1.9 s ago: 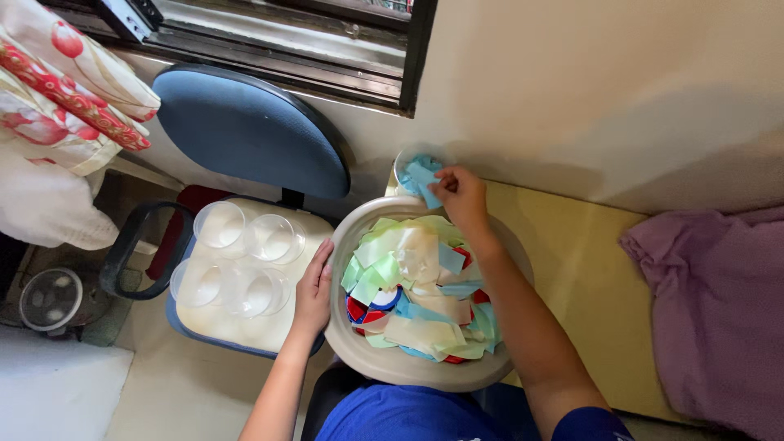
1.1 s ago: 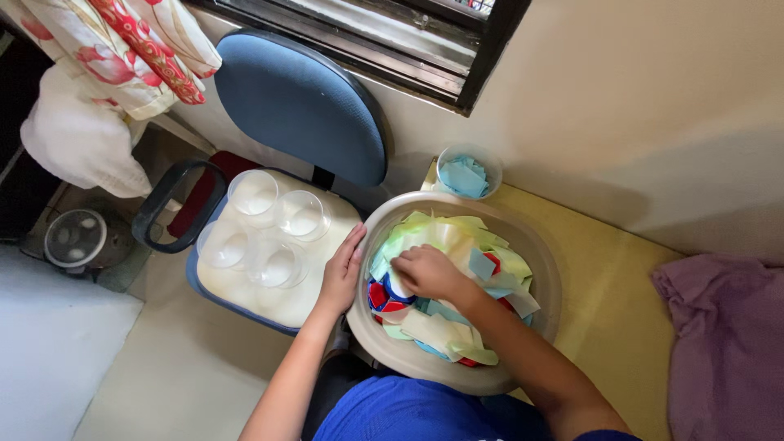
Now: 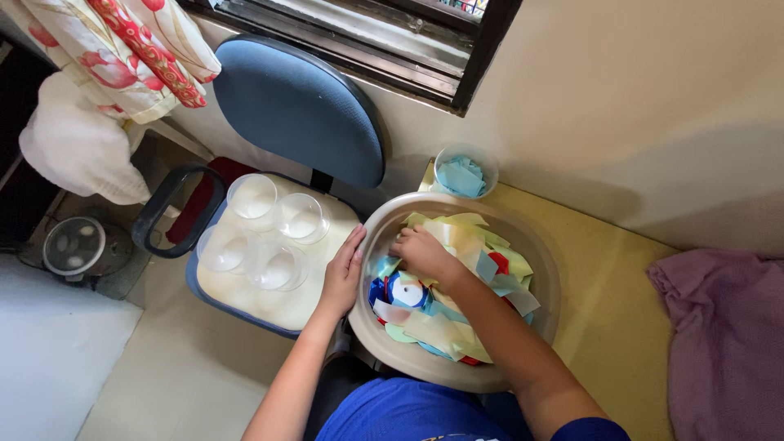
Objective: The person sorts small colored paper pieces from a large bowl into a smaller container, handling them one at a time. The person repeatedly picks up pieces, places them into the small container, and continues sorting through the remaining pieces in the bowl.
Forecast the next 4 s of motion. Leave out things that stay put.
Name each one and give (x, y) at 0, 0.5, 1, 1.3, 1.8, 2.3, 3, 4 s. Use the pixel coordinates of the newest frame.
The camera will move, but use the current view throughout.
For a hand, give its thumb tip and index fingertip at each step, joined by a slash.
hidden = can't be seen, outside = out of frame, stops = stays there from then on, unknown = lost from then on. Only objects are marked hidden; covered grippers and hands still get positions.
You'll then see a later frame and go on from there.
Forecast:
light green paper piece: (398, 255) (401, 259) (428, 265) (425, 290) (415, 294) (415, 294) (415, 294) hidden
light blue paper piece: (385, 266) (385, 266) (417, 255) (412, 259) (445, 227) (463, 186) hidden hidden
light blue paper piece: hidden hidden hidden hidden hidden (485, 306) (479, 186) (465, 187)
left hand: (359, 252)/(363, 230) (365, 255)/(365, 228) (413, 259)/(411, 253) (391, 252)/(394, 250) (378, 271)/(375, 231) (363, 268)/(372, 228) stops
right hand: (403, 268)/(395, 257) (406, 265)/(402, 259) (430, 273)/(429, 259) (418, 304)/(439, 257) (449, 234)/(453, 231) (504, 255)/(508, 258) (494, 189)/(494, 195) (432, 258)/(444, 250)

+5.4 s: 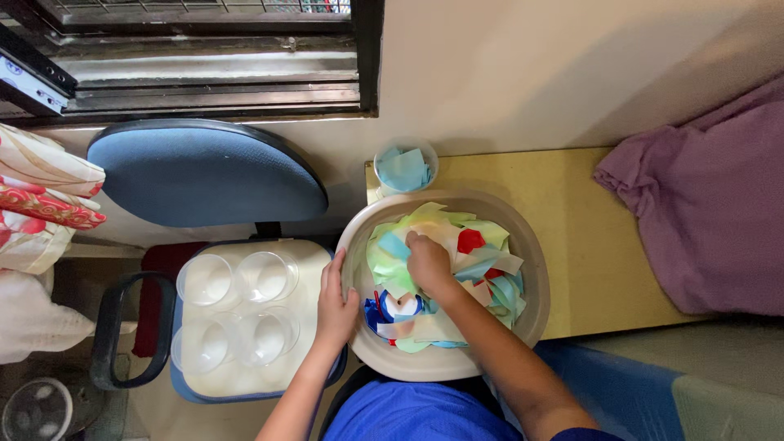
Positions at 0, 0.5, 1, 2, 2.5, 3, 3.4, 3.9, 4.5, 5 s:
light blue paper piece: (394, 246) (411, 180) (406, 165) stops
light blue paper piece: hidden hidden hidden hidden hidden hidden hidden hidden (468, 303) (446, 303)
left hand: (350, 291)/(340, 250) (350, 292)/(340, 250) (350, 291)/(339, 249) (349, 291)/(338, 249) (427, 337)/(416, 319) (406, 307)/(411, 298) (390, 280)/(396, 256) (394, 275)/(401, 265) (443, 328)/(448, 317) (392, 267)/(389, 245)
right hand: (412, 252)/(408, 244) (427, 193)/(429, 177) (414, 282)/(411, 278) (449, 296)/(449, 290) (462, 323)/(473, 300) (473, 308)/(475, 281) (450, 322)/(454, 300) (477, 289)/(480, 282) (493, 280)/(496, 265) (452, 318)/(457, 305)

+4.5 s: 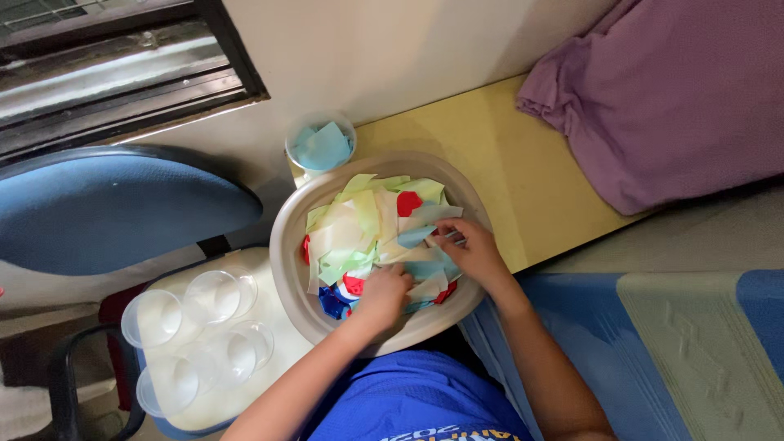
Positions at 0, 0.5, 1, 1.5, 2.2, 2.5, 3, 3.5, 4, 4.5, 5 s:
light blue paper piece: (424, 269) (403, 275) (405, 271) (332, 150) (324, 150) (324, 150) (324, 150) (324, 150) (324, 150) (324, 150) hidden
light blue paper piece: hidden hidden hidden hidden hidden hidden hidden hidden hidden (332, 222) (326, 147)
left hand: (406, 300)/(408, 288) (334, 254)/(324, 232) (302, 269)/(297, 246) (296, 279)/(297, 250) (296, 277)/(299, 250) (296, 277)/(300, 252) stops
right hand: (439, 241)/(439, 226) (410, 287)/(413, 274) (404, 276)/(402, 270) (343, 151)/(349, 138) (339, 246)/(336, 211) (340, 240)/(340, 222) (341, 242)/(340, 239) (344, 237)/(345, 237) (343, 249)/(349, 239) (329, 224)/(335, 221) (356, 147)/(355, 143)

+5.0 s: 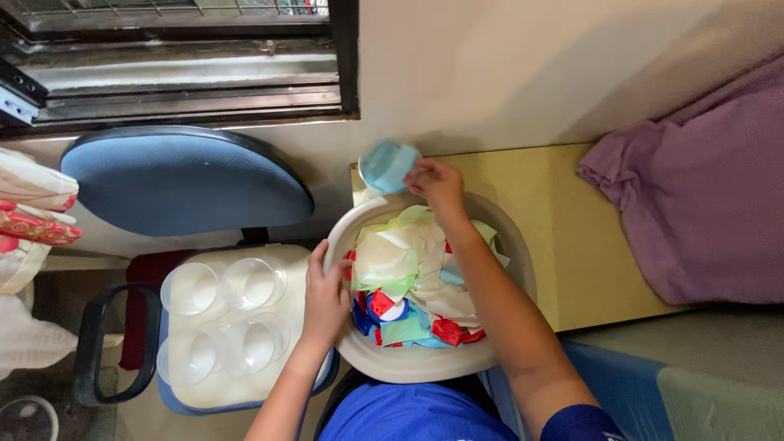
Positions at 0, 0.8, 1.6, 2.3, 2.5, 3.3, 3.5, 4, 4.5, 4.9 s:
light blue paper piece: hidden (478, 250) (392, 170) (392, 170) hidden hidden hidden hidden hidden hidden
light blue paper piece: (452, 276) (452, 276) (452, 276) (429, 208) (398, 175) (389, 167) (389, 167) (389, 167) (389, 167) hidden
small white paper strip: hidden hidden hidden hidden hidden (409, 171) (416, 188) hidden hidden hidden
light blue paper piece: hidden hidden hidden (485, 309) (485, 309) (485, 309) (485, 309) (485, 300) (463, 256) (396, 160)
left hand: (339, 283)/(348, 264) (338, 285)/(351, 262) (340, 283)/(349, 265) (341, 286)/(351, 266) (342, 285)/(351, 265) (342, 286)/(352, 267) (340, 285)/(351, 265) (369, 284)/(372, 264) (414, 362)/(413, 345) (412, 361)/(411, 349)
right hand: (418, 170)/(417, 166) (481, 256)/(485, 250) (424, 173)/(437, 163) (438, 212)/(440, 205) (407, 193)/(408, 171) (424, 167)/(431, 157) (422, 185)/(421, 180) (483, 301)/(477, 280) (469, 258)/(467, 236) (409, 169)/(412, 141)

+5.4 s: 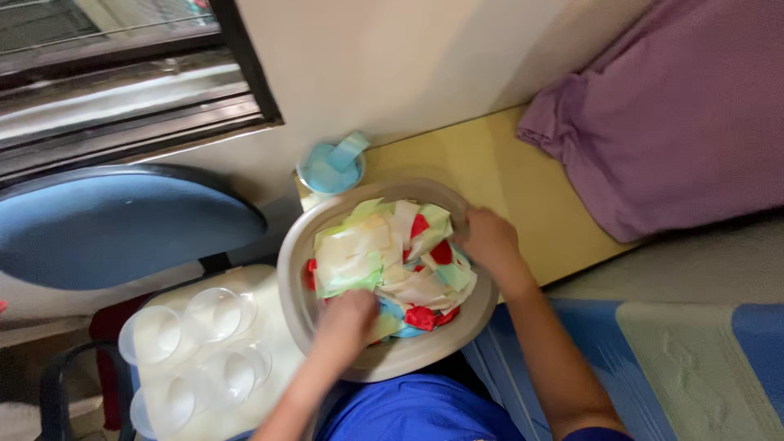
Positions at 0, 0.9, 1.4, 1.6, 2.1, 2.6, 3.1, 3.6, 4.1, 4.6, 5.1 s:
light blue paper piece: hidden (407, 182) (338, 167) (338, 167) (338, 167) (338, 167) (338, 167) (338, 167) (338, 167) (338, 167) hidden
light blue paper piece: hidden hidden hidden hidden (447, 289) (426, 249) (396, 233) (370, 251) (377, 230) (370, 236) (348, 178)
cream white paper piece: hidden hidden hidden hidden (402, 275) (375, 271) (374, 257) (362, 262) (344, 256) (349, 252) (343, 256)
left hand: (368, 315)/(371, 310) (332, 176)/(326, 169) (367, 269)/(373, 253) (409, 275)/(423, 264) (400, 290)/(384, 281) (367, 269)/(358, 267) (377, 281)/(372, 276) (357, 282)/(360, 275) (337, 274)/(342, 281) (340, 271)/(347, 275) (366, 283)/(365, 265)
right hand: (454, 240)/(468, 221) (425, 180)/(429, 177) (404, 208)/(410, 209) (429, 259)/(424, 253) (457, 276)/(455, 272) (440, 247)/(432, 246) (403, 247)/(396, 239) (384, 249)/(385, 248) (383, 226)/(381, 229) (374, 230)/(376, 232) (372, 163)/(369, 168)

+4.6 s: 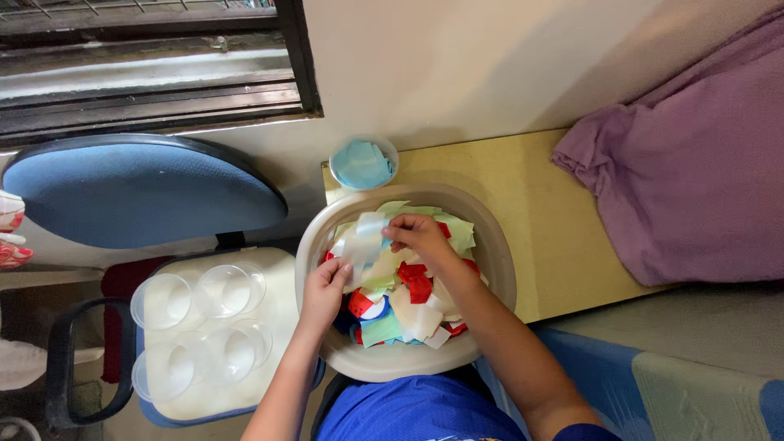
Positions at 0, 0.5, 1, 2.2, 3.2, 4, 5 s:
light blue paper piece: (383, 235) (370, 174) (364, 163) (364, 163) hidden hidden hidden
cream white paper piece: (360, 247) (354, 251) (370, 262) hidden hidden hidden hidden
light blue paper piece: hidden hidden hidden (389, 269) (363, 169) (362, 159) (362, 159)
left hand: (349, 265)/(355, 270) (374, 282)/(375, 263) (378, 328)/(390, 297) (379, 253)/(379, 255) (373, 290)/(363, 264) (380, 277)/(384, 270) (396, 281)/(395, 277)
right hand: (388, 230)/(389, 232) (395, 162)/(391, 167) (406, 202)/(399, 193) (416, 302)/(419, 286) (376, 193)/(376, 164) (415, 281)/(430, 266) (440, 283)/(445, 282)

